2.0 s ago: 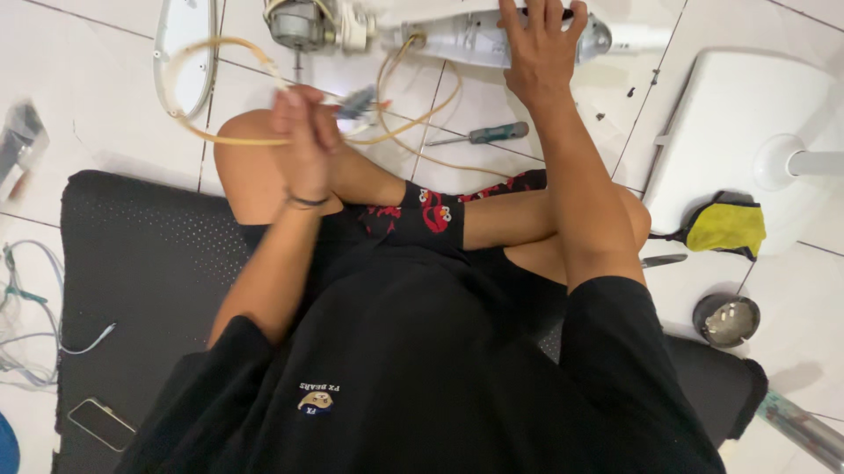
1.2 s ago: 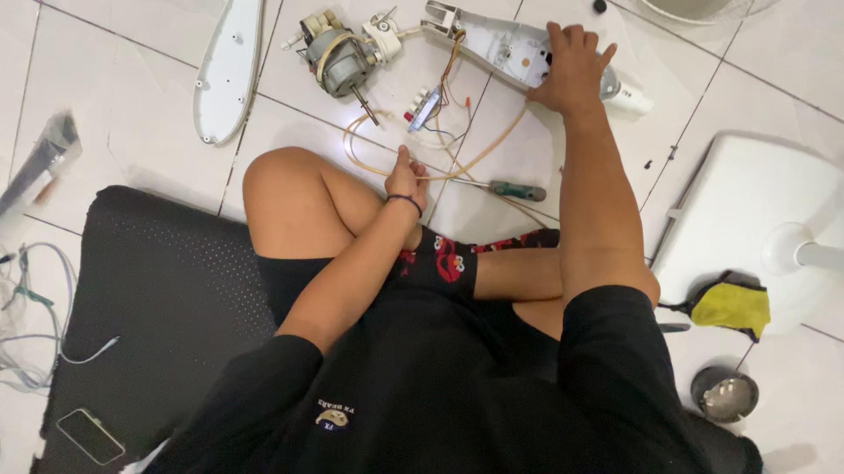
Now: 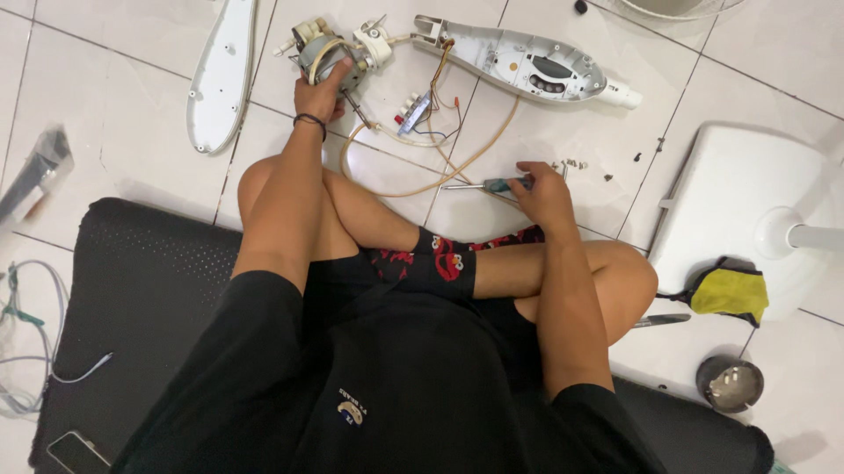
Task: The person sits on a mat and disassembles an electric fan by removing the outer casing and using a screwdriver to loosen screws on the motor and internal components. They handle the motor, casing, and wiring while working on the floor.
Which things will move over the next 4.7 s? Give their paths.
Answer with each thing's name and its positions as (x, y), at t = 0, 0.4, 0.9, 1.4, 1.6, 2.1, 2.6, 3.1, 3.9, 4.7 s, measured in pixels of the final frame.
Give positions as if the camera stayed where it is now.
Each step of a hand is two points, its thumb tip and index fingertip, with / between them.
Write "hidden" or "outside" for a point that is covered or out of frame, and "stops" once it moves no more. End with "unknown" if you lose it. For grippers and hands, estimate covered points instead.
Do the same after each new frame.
grey metal fan motor with gearbox: (327, 59) (325, 51) (328, 59) (343, 72) (345, 76) (329, 64) (340, 69) (338, 72) (325, 74) (329, 70)
white fan column housing: (530, 66) (530, 66) (533, 69) (535, 68) (538, 67) (546, 63) (550, 67) (546, 68) (521, 80) (529, 74)
teal-handled screwdriver: (491, 186) (491, 186) (491, 186) (491, 186) (491, 186) (491, 186) (491, 186) (491, 186) (491, 186) (513, 177)
left hand: (349, 60)/(323, 75) (346, 70)/(324, 66) (360, 97)/(314, 45) (367, 102)/(315, 45) (370, 104)/(320, 48) (356, 103)/(308, 37) (362, 110)/(322, 41) (362, 117)/(335, 48) (347, 85)/(302, 53) (345, 69)/(297, 31)
right hand: (510, 182)/(522, 165) (515, 175)/(523, 161) (513, 174)/(521, 162) (512, 174)/(520, 163) (511, 173)/(520, 162) (512, 164)/(521, 149) (381, 61)/(378, 30) (366, 62)/(362, 48) (521, 148)/(517, 134) (534, 193)/(543, 178)

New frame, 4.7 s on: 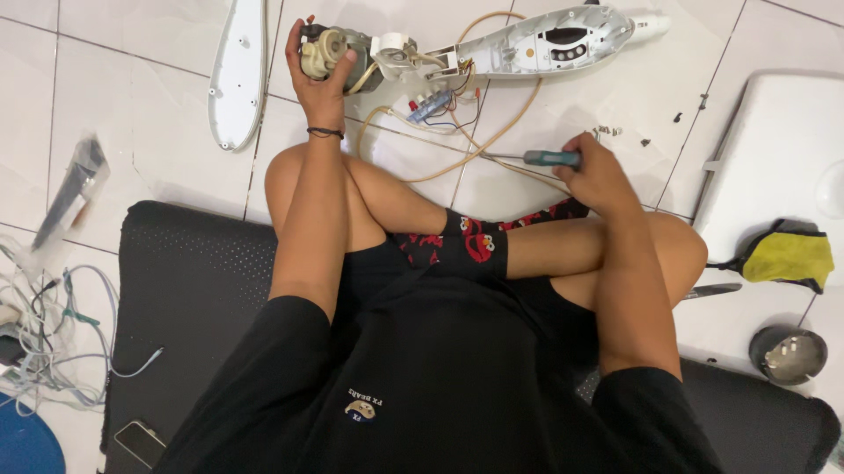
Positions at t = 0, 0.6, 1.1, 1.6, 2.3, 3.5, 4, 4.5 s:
grey metal fan motor with gearbox: (336, 58) (343, 60) (348, 61) (360, 60) stops
teal-handled screwdriver: (533, 158) (448, 100) (447, 91) (468, 104) (465, 97) (461, 80) (461, 83) (457, 93)
left hand: (352, 55)/(301, 21) (359, 61)/(313, 20) (363, 65)/(321, 18) (381, 74)/(342, 22) (380, 71)/(337, 21) (375, 69)/(335, 20) (376, 69)/(334, 19) (386, 73)/(344, 22)
right hand: (557, 172)/(567, 155) (462, 121)/(472, 108) (448, 112)/(459, 102) (471, 128)/(479, 122) (464, 116)/(466, 116) (464, 92)/(465, 101) (455, 118)/(475, 91) (463, 120)/(491, 104)

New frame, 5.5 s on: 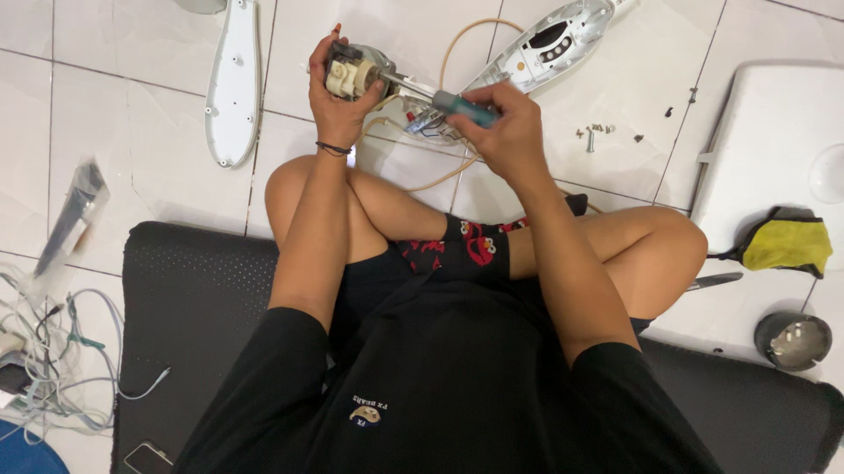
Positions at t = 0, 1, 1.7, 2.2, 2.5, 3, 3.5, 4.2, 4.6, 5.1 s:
right hand: (454, 113)/(466, 102) (483, 83)/(476, 108) (472, 95)/(476, 100) (479, 113)/(491, 91) (483, 97)/(495, 89) (465, 118)/(494, 86) (468, 122)/(487, 92) (479, 109)/(478, 100) (452, 116)/(471, 106) (452, 111)/(450, 85)

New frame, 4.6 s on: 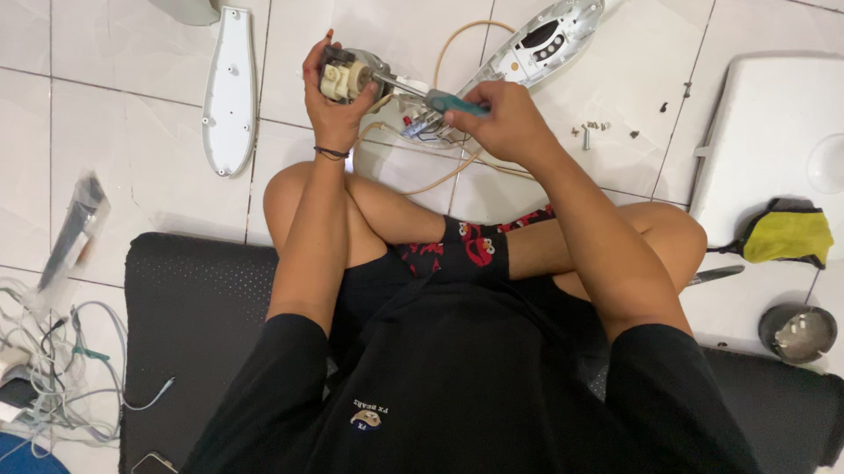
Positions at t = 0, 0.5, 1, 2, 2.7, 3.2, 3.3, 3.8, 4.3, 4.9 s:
grey metal fan motor with gearbox: (350, 78) (353, 78) (352, 78) (386, 98) (389, 102) (404, 108) stops
teal-handled screwdriver: (437, 100) (438, 96) (472, 81) (527, 156) (531, 153) (475, 129) (450, 138) (459, 143) (428, 76) (422, 71)
push-button switch block with wires: (421, 124) (421, 124) (421, 124) (443, 123) (438, 118) (445, 116) stops
left hand: (373, 86)/(327, 43) (376, 89)/(332, 42) (374, 86)/(331, 42) (406, 122)/(379, 61) (414, 125)/(331, 48) (420, 133)/(356, 46) (423, 134)/(362, 47) (429, 133)/(360, 50) (428, 129)/(384, 63) (426, 128)/(374, 65)
right hand: (446, 118)/(465, 108) (446, 113)/(443, 88) (485, 98)/(490, 75) (530, 182)/(544, 158) (529, 177)/(551, 170) (481, 152)/(481, 132) (467, 167)/(466, 140) (471, 176)/(481, 145) (425, 104)/(438, 85) (416, 100)/(423, 77)

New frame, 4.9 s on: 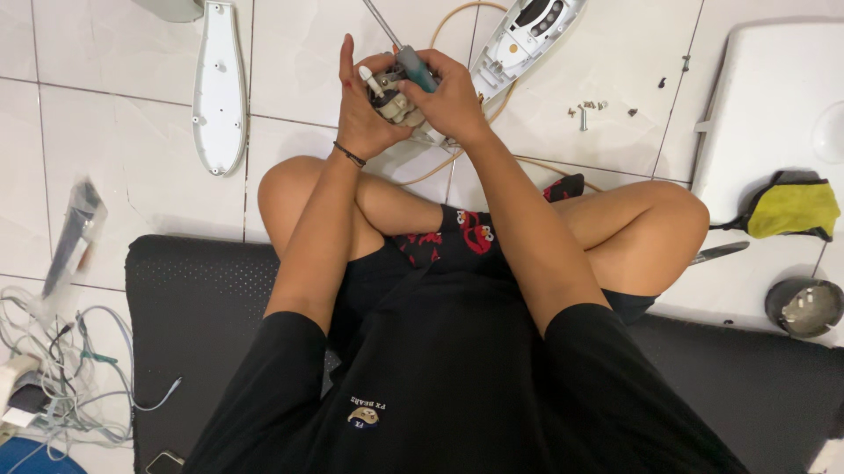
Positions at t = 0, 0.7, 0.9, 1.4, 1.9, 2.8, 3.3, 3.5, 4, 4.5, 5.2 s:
grey metal fan motor with gearbox: (396, 96) (382, 87) (377, 83) (378, 82) (377, 84) (383, 90) (385, 85) (382, 82) (372, 75) stops
white fan column housing: (520, 41) (520, 41) (521, 45) (522, 44) (522, 44) (522, 44) (522, 44) (522, 44) (529, 35) (541, 28) (539, 33)
teal-handled screwdriver: (406, 58) (451, 81) (452, 131) (431, 116) (428, 117) (416, 104) (431, 110) (442, 105) (410, 35) outside (396, 25)
push-button switch block with wires: (430, 103) (430, 103) (430, 103) hidden hidden hidden hidden hidden (415, 114) (429, 118) (423, 112)
left hand: (415, 116)/(354, 54) (412, 111)/(347, 43) (411, 105)/(338, 43) (408, 104)/(335, 46) (407, 105)/(336, 46) (407, 113)/(351, 48) (410, 107)/(350, 46) (412, 105)/(344, 43) (406, 96)/(328, 38) (415, 95)/(322, 32) (403, 92)/(359, 52)
right hand: (402, 88)/(407, 64) (457, 108)/(461, 70) (463, 153)/(462, 119) (441, 139)/(436, 108) (439, 141)/(438, 107) (426, 121)/(432, 111) (436, 130)/(445, 116) (453, 132)/(459, 104) (412, 72)/(421, 63) (361, 42)/(367, 19) (399, 59)/(407, 32)

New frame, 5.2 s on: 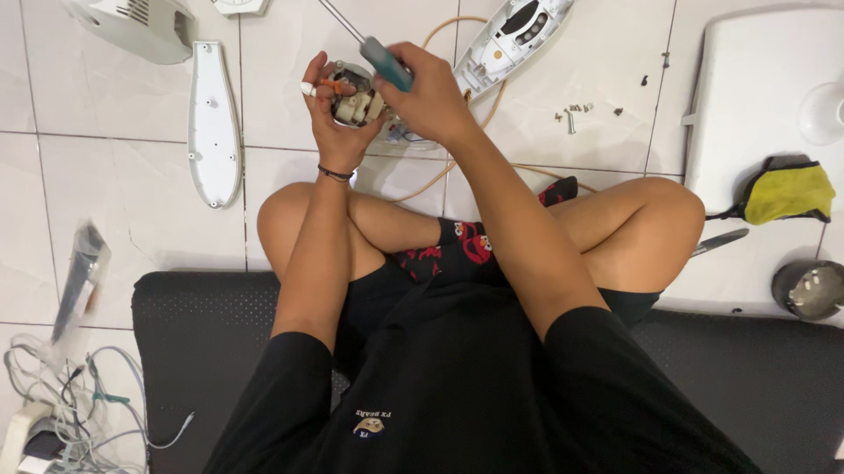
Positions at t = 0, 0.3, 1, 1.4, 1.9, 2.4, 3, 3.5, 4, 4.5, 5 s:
teal-handled screwdriver: (373, 51) (418, 102) (413, 116) (384, 111) (382, 108) (384, 105) (386, 101) (378, 110) (376, 107) (387, 116) (393, 108)
left hand: (387, 113)/(340, 80) (388, 113)/(347, 90) (390, 116)/(347, 96) (389, 118)/(350, 89) (394, 119)/(355, 96) (393, 119)/(357, 97) (388, 112)/(353, 91) (385, 114)/(349, 92) (382, 111)/(346, 86) (381, 119)/(349, 95) (385, 112)/(350, 93)
right hand: (379, 83)/(385, 57) (433, 127)/(434, 97) (427, 140)/(424, 106) (410, 138)/(409, 124) (406, 136)/(409, 135) (397, 113)/(398, 103) (384, 113)/(418, 119) (384, 123)/(407, 124) (376, 126)/(389, 93) (387, 135)/(390, 101) (386, 114)/(408, 96)

